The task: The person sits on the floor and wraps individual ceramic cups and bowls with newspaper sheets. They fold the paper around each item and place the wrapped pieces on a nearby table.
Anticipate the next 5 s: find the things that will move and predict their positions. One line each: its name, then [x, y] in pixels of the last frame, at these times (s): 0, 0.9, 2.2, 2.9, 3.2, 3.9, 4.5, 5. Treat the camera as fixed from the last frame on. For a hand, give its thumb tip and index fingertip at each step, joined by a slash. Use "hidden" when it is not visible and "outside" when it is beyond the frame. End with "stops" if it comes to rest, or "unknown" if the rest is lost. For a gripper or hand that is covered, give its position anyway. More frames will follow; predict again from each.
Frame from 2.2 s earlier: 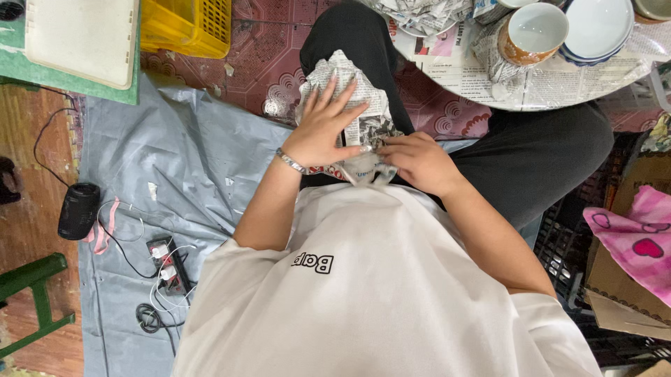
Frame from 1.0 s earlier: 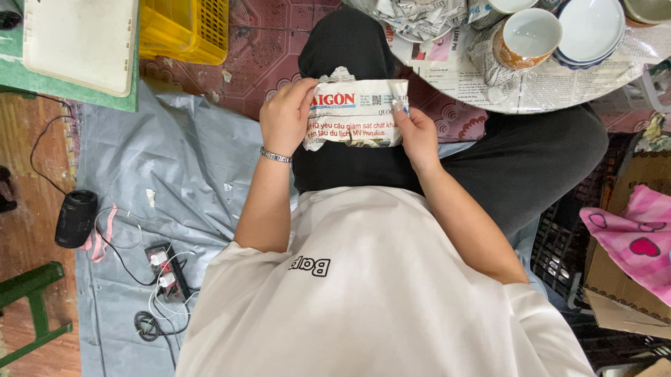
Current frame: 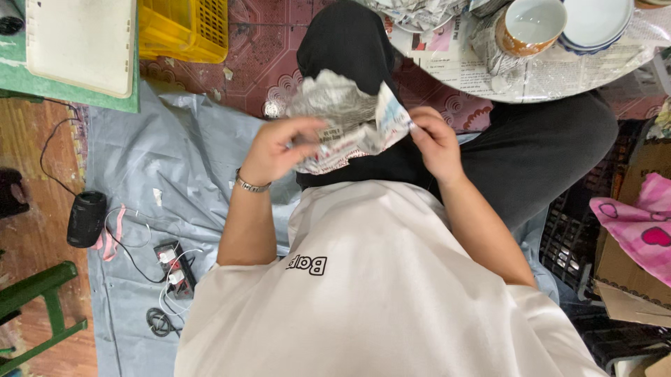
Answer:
newspaper sheet with red SAIGON masthead: [346, 124] [363, 135] [369, 131] [364, 130] [365, 125] [364, 125] [352, 133] [357, 133]
left hand: [317, 150]/[322, 128] [316, 107]/[308, 85] [324, 168]/[317, 165] [314, 139]/[292, 109] [362, 161]/[362, 138] [371, 162]/[372, 131] [336, 164]/[325, 119] [311, 156]/[307, 145]
right hand: [414, 132]/[409, 129] [418, 132]/[414, 139] [426, 130]/[419, 135] [412, 134]/[415, 134] [410, 135]/[414, 136] [361, 162]/[365, 117] [360, 170]/[364, 114] [359, 170]/[365, 113]

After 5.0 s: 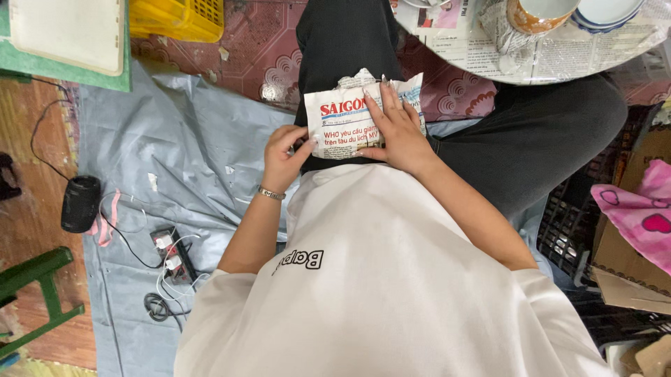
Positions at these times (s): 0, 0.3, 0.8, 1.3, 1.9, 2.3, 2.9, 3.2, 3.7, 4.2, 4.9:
newspaper sheet with red SAIGON masthead: [359, 118] [359, 118] [357, 124] [354, 123] [359, 115] [366, 114] [350, 86] [346, 95] [375, 129] [398, 104] [388, 27]
left hand: [312, 143]/[308, 131] [317, 144]/[315, 126] [322, 158]/[324, 146] [317, 163]/[319, 163] [326, 158]/[317, 148] [379, 179]/[361, 157] [340, 183]/[344, 128] [336, 157]/[352, 141] [366, 144]/[378, 133] [386, 118]/[388, 88] [381, 56]/[384, 47]
right hand: [360, 157]/[368, 97] [362, 157]/[367, 98] [359, 159]/[366, 102] [357, 158]/[364, 101] [357, 174]/[354, 118] [400, 126]/[390, 100] [368, 94]/[370, 82] [374, 102]/[372, 81] [377, 162]/[371, 139] [430, 110]/[417, 106] [435, 65]/[439, 30]

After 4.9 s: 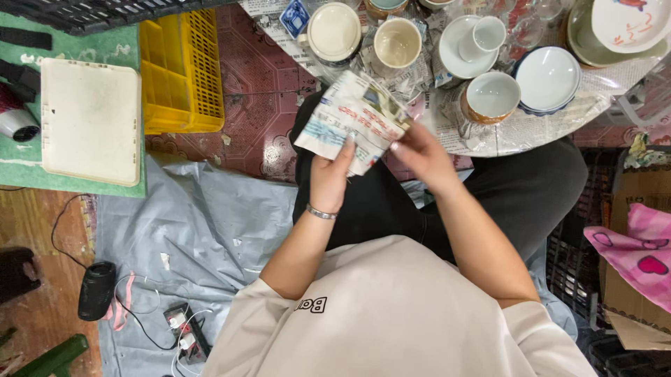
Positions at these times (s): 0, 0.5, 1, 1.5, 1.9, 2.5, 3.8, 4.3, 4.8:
newspaper sheet with red SAIGON masthead: [353, 121] [361, 141] [323, 165] [314, 158] [321, 159] [326, 162] [375, 45] hidden hidden
cream ceramic mug: [397, 45] [397, 45] [397, 45] [397, 45] [397, 45] [397, 45] [432, 16] [395, 42] [397, 38]
left hand: [350, 144]/[353, 135] [339, 165]/[303, 133] [317, 194]/[318, 182] [294, 167]/[291, 155] [334, 181]/[312, 155] [340, 186]/[311, 144] [383, 67]/[373, 67] [391, 87]/[365, 39] [400, 83]/[392, 44]
right hand: [397, 148]/[396, 119] [390, 157]/[387, 140] [356, 182]/[342, 170] [327, 151]/[334, 151] [324, 141]/[338, 146] [335, 154]/[345, 154] [418, 44]/outside [388, 77]/[423, 9] [477, 164]/[492, 109]

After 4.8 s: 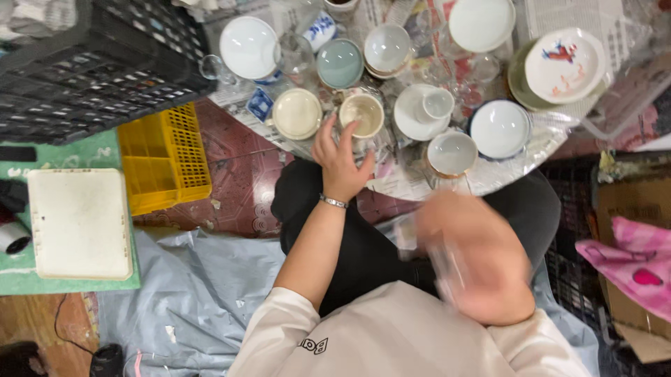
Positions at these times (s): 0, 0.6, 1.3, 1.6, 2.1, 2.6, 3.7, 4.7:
crumpled green and red newspaper wrapping: hidden hidden hidden hidden hidden hidden outside [367, 259]
left hand: [370, 153]/[356, 123] [368, 150]/[352, 123] [364, 149]/[352, 124] [364, 151]/[353, 125] [363, 151]/[354, 124] [360, 146]/[342, 121] [338, 140]/[330, 126] [346, 250]/[356, 223]
right hand: [440, 287]/[442, 241] outside outside outside outside [520, 165]/[527, 162] outside [391, 294]/[386, 276]

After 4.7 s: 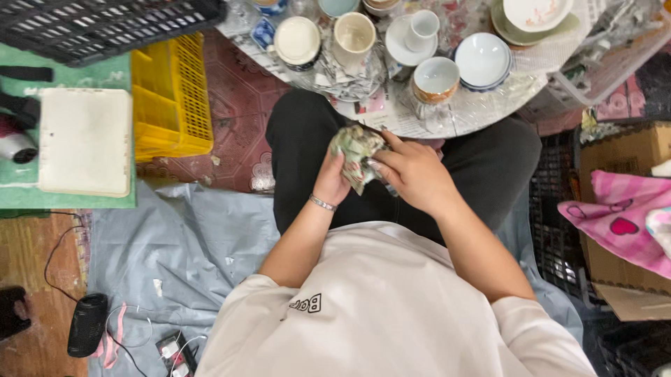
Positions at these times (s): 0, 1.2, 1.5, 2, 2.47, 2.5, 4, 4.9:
crumpled green and red newspaper wrapping: [358, 153] [354, 148] [356, 151] [361, 157] [359, 160] [359, 160] [365, 156] [375, 166]
left hand: [339, 151]/[349, 131] [327, 139]/[343, 128] [335, 145]/[345, 129] [345, 148]/[351, 129] [338, 143]/[353, 130] [337, 143]/[353, 130] [349, 144]/[351, 129] [345, 142]/[366, 140]
right hand: [379, 174]/[375, 156] [385, 153]/[383, 153] [373, 167]/[369, 156] [376, 170]/[371, 148] [376, 172]/[376, 161] [376, 173]/[376, 163] [377, 144]/[382, 131] [387, 155]/[384, 147]

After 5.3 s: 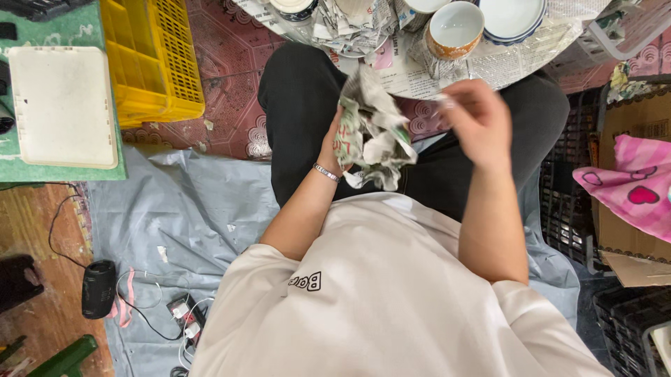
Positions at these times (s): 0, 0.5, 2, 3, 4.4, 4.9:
crumpled green and red newspaper wrapping: [372, 131] [372, 122] [377, 117] [376, 110] [375, 124] [377, 134]
pink ceramic cup: hidden hidden hidden [388, 123] [370, 148] [382, 134]
left hand: [341, 108]/[364, 106] [344, 105]/[369, 104] [341, 108]/[370, 106] [339, 107]/[365, 105] [358, 114]/[376, 107] [350, 123]/[364, 115]
right hand: [445, 105]/[448, 97] [377, 155]/[386, 134] [363, 165]/[373, 142] [386, 154]/[375, 132] [359, 166]/[363, 118] [378, 152]/[384, 107]

